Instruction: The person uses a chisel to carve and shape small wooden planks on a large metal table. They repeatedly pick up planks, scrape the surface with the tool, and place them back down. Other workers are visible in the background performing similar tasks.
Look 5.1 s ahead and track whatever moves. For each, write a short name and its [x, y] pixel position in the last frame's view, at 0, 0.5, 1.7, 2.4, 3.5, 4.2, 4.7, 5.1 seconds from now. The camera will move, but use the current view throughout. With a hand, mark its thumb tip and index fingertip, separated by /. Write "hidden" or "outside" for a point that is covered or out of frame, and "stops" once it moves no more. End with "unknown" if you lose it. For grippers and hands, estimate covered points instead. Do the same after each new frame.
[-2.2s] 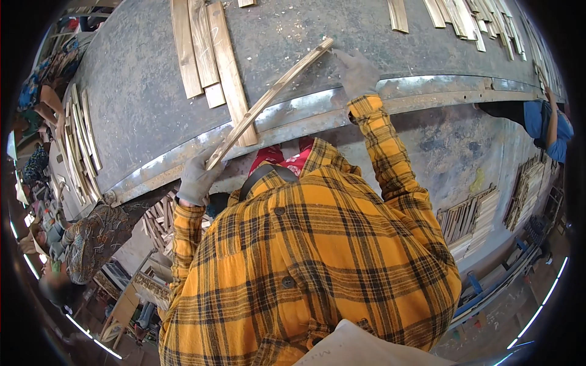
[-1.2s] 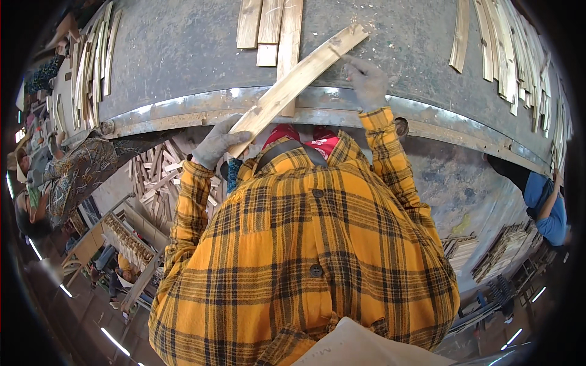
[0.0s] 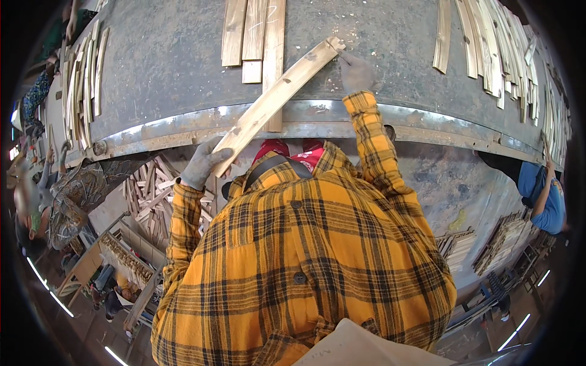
small metal chisel: [339, 52] [340, 54] [325, 61] [348, 50] [328, 72] [314, 53] [301, 50] [313, 49]
pale wooden plank with dark knots: [275, 101] [275, 101] [276, 102] [278, 99] [307, 62] [301, 55] [292, 56] [293, 55]
left hand: [231, 150]/[235, 140] [231, 151]/[235, 141] [232, 151]/[236, 140] [225, 145]/[231, 142] [266, 95]/[270, 88] [261, 93]/[281, 96] [256, 94]/[281, 94] [256, 95]/[279, 96]
right hand: [341, 58]/[339, 53] [347, 64]/[342, 55] [335, 69]/[330, 60] [351, 54]/[350, 47] [337, 84]/[333, 72] [321, 66]/[315, 51] [312, 63]/[300, 47] [326, 65]/[314, 51]

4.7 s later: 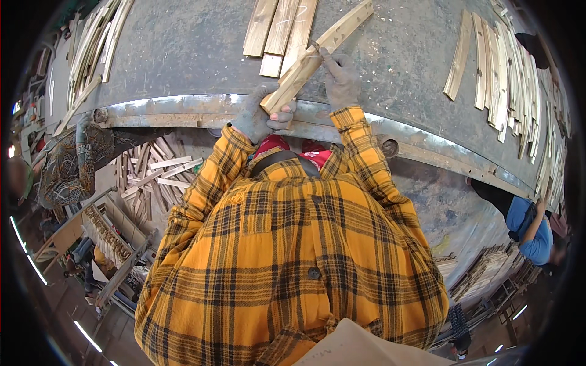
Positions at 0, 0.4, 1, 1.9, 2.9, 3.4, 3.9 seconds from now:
small metal chisel: [321, 53] [333, 54] [331, 52] [367, 40] [363, 40] [347, 50] [344, 53]
pale wooden plank with dark knots: [314, 57] [314, 56] [314, 56] [296, 73] [292, 71] [289, 73] [283, 74]
left hand: [273, 86]/[296, 91] [272, 87]/[293, 92] [264, 87]/[286, 95] [236, 116]/[261, 118] [232, 114]/[257, 116] [232, 113]/[256, 113] [234, 110]/[258, 110]
right hand: [329, 67]/[321, 50] [342, 71]/[334, 56] [340, 67]/[335, 54] [365, 43]/[367, 38] [359, 41]/[359, 37] [355, 61]/[350, 52] [353, 57]/[346, 48]

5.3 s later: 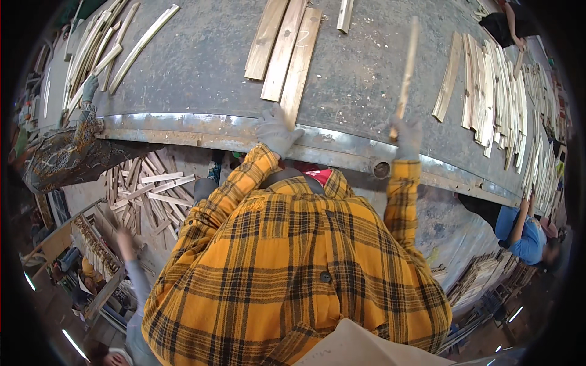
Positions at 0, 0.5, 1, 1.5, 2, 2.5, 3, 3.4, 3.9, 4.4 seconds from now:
small metal chisel: hidden [369, 83] [342, 79] [344, 82] [356, 80] [383, 172] [377, 170] [391, 148] [371, 108] [369, 106]
pale wooden plank with dark knots: [407, 78] [461, 118] stops
brown wooden plank chalked with a 2: [300, 66] [298, 104] [294, 104] [295, 102] [285, 109] [314, 124] [311, 121] [305, 121] stops
left hand: [297, 131]/[278, 105] [269, 161]/[255, 128] [263, 160]/[249, 126] [258, 156]/[247, 124] [253, 153]/[257, 147] [271, 152]/[275, 146] [270, 146]/[272, 146] [260, 144]/[262, 153] [254, 153]/[256, 157] [258, 154]/[256, 158]
right hand: [393, 114]/[415, 110] [375, 95]/[374, 84] [347, 91]/[346, 83] [350, 91]/[348, 84] [357, 87]/[359, 80] [390, 176]/[390, 175] [383, 179]/[383, 177] [385, 145]/[383, 143] [371, 116]/[372, 107] [373, 119]/[371, 108]

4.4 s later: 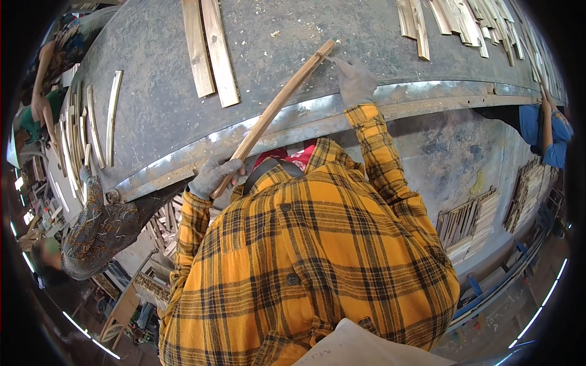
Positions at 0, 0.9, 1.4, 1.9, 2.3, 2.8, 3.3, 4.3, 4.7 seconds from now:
small metal chisel: [330, 59] [315, 64] [320, 57] [312, 59] [325, 56] [320, 58] [320, 67] [310, 89] [275, 91]
brown wooden plank chalked with a 2: [270, 112] [263, 120] [265, 120] [265, 119] [266, 119] [269, 117] [252, 96] [262, 65] [274, 69]
left hand: [239, 160]/[243, 163] [227, 154]/[250, 160] [230, 155]/[251, 160] [227, 154]/[251, 160] [231, 156]/[249, 160] [236, 160]/[247, 163] [227, 127]/[253, 125] [269, 121]/[260, 91] [276, 136]/[259, 107]
right hand: [341, 70]/[333, 60] [324, 74]/[319, 64] [326, 69]/[319, 57] [320, 73]/[313, 63] [332, 64]/[325, 55] [333, 68]/[323, 59] [327, 74]/[323, 65] [318, 97]/[316, 88] [274, 101]/[278, 99]

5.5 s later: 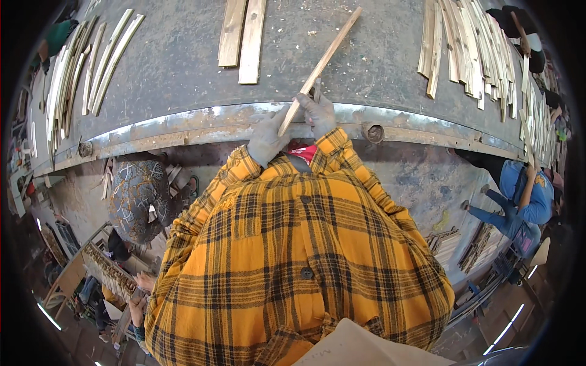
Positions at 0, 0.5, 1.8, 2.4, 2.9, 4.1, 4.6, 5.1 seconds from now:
small metal chisel: [317, 90] hidden [284, 48] [277, 42] [272, 44] [368, 132] [398, 134] [359, 102]
brown wooden plank chalked with a 2: [318, 70] [385, 47] [445, 51] stops
light cream wooden plank: [253, 38] [250, 36] [250, 70] [244, 70] [243, 67] [300, 73] [292, 67] [279, 61]
left hand: [289, 136]/[290, 104] [256, 86]/[239, 70] [245, 139]/[233, 117] [236, 140]/[226, 116] [232, 136]/[225, 112] [267, 119]/[266, 99] [257, 105]/[266, 106] [237, 91]/[263, 96]
right hand: [300, 92]/[301, 94] [384, 69]/[380, 70] [287, 52]/[280, 41] [292, 53]/[278, 43] [286, 54]/[276, 46] [375, 134]/[377, 133] [393, 136]/[394, 139] [353, 105]/[351, 104]

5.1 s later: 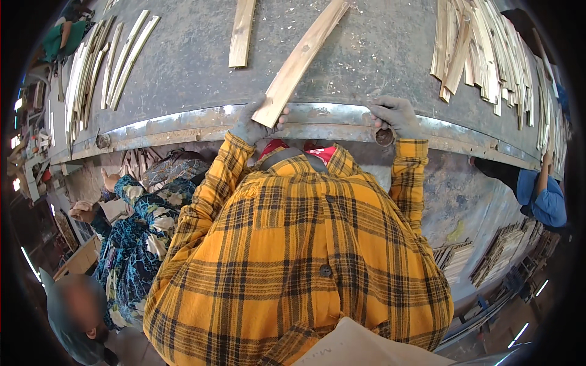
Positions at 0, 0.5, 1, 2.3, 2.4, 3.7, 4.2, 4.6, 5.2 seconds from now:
small metal chisel: [377, 104] [368, 101] [354, 31] [383, 38] [390, 40] [341, 43] [310, 65] [285, 72] [287, 76]
light cream wooden plank: [299, 60] [297, 64] [287, 67] [300, 61] [306, 58] [429, 35] stops
tan wooden plank with chalk-circled knot: [242, 31] [242, 31] [242, 31] [242, 31] [242, 31] [262, 63] [263, 60] [262, 59] [268, 56]
left hand: [258, 89]/[283, 95] [274, 108]/[282, 107] [249, 123]/[260, 131] [262, 99]/[278, 111] [267, 92]/[285, 104] [271, 112]/[276, 101] [261, 96]/[277, 94] [260, 93]/[278, 91] [265, 93]/[282, 90]
right hand: [372, 107]/[369, 106] [362, 104]/[361, 106] [355, 34]/[356, 29] [371, 44]/[369, 45] [371, 47]/[368, 49] [343, 56]/[342, 50] [317, 72]/[310, 64] [306, 78]/[289, 70] [310, 84]/[292, 73]

